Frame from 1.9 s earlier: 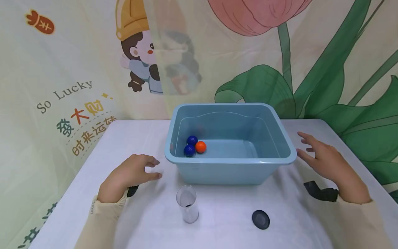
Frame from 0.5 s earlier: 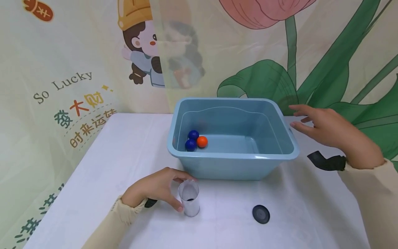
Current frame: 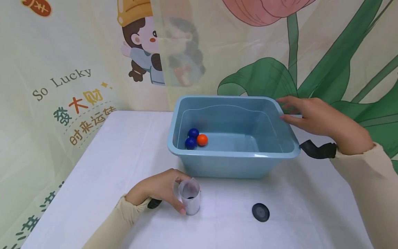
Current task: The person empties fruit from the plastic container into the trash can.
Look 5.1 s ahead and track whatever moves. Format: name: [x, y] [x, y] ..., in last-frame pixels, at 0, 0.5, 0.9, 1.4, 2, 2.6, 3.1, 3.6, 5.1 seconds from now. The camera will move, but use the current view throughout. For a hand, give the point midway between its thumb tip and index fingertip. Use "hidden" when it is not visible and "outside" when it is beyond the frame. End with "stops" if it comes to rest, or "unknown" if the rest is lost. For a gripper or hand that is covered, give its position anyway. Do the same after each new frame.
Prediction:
clear plastic tube: [190, 196] [189, 195] [181, 190] [164, 176] [151, 155] [152, 138] [155, 135] [153, 135] [158, 132]
orange ball: [202, 140] [202, 140] [202, 140] [202, 140] [202, 140] [202, 140] [202, 140] [202, 140] [203, 127]
left hand: [190, 204] [187, 203] [180, 198] [162, 185] [149, 162] [147, 145] [151, 138] [148, 138] [153, 136]
right hand: [278, 111] [264, 110] [254, 110] [242, 112] [233, 116] [222, 122] [209, 130] [202, 139] [203, 130]

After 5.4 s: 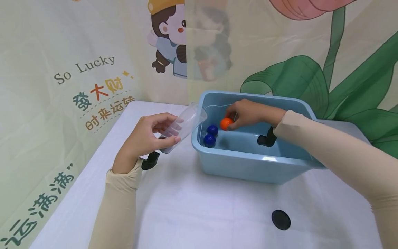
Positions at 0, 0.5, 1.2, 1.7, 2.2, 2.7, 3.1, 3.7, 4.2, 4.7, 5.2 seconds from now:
orange ball: [227, 124] [226, 114] [229, 99] [219, 103] [209, 108] [174, 132] [170, 132] [163, 135] [165, 136] stops
right hand: [226, 126] [227, 115] [229, 100] [219, 104] [209, 110] [213, 107] [215, 114] [210, 132] [209, 139] [207, 147] [208, 150]

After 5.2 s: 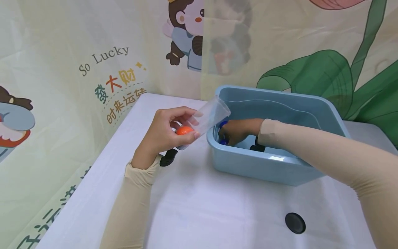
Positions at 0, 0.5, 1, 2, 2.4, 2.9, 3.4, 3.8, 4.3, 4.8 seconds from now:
blue ball: [223, 140] [224, 140] [225, 135] [234, 121] [237, 116] [241, 109] [245, 104] [245, 102] [238, 108] [206, 126]
left hand: [197, 125] [197, 127] [198, 126] [201, 126] [201, 128] stops
right hand: [222, 146] [222, 144] [222, 137] [230, 124] [234, 119] [239, 111] [242, 108] [242, 106] [235, 112] [236, 112]

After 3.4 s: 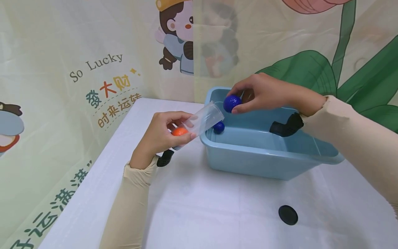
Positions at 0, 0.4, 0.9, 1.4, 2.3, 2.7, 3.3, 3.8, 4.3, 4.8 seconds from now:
blue ball: [232, 104] [232, 102] [225, 107] [196, 126] [194, 124] [193, 125] [195, 126] stops
blue ball: [218, 127] [218, 127] [218, 127] [218, 127] [218, 127] [218, 127] [219, 129] [225, 131] [223, 131] [222, 124]
right hand: [230, 107] [229, 106] [222, 111] [223, 111] [225, 119] [223, 124] [220, 131] [224, 134] [220, 132] [220, 126]

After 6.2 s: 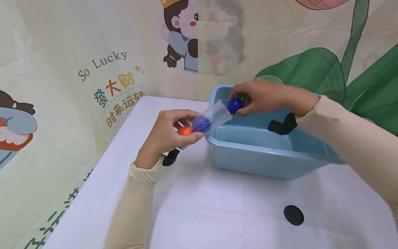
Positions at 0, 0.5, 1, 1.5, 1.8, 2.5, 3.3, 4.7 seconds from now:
clear plastic tube: [204, 124] [205, 124] [205, 124] [204, 125] [206, 124] [209, 129] [237, 165] [262, 181]
orange ball: [185, 131] [186, 132] [186, 132] [186, 132] [187, 133] [199, 143] hidden hidden
blue ball: [235, 106] [237, 102] [235, 105] [232, 107] [219, 115] [217, 115] [240, 156] [265, 175]
round black lid: [294, 215] [294, 215] [294, 215] [294, 215] [294, 215] [294, 215] [294, 215] [297, 206]
left hand: [200, 127] [201, 127] [201, 128] [201, 127] [202, 127] [207, 133] [239, 171] [260, 187]
right hand: [233, 109] [234, 104] [232, 108] [230, 110] [232, 110] [274, 120] [326, 162] [293, 205]

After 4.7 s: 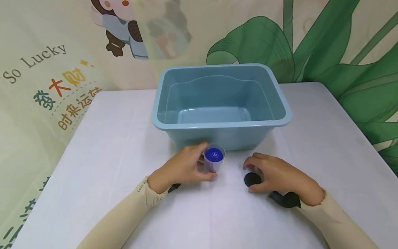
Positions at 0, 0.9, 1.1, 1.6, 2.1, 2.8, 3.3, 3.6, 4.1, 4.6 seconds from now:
round black lid: [252, 180] [248, 169] [248, 165] [246, 159] [240, 156] [234, 152] [221, 153] [213, 156] stops
right hand: [247, 179] [248, 170] [247, 167] [246, 162] [240, 159] [234, 154] [220, 156] [211, 160] [208, 164] [209, 166]

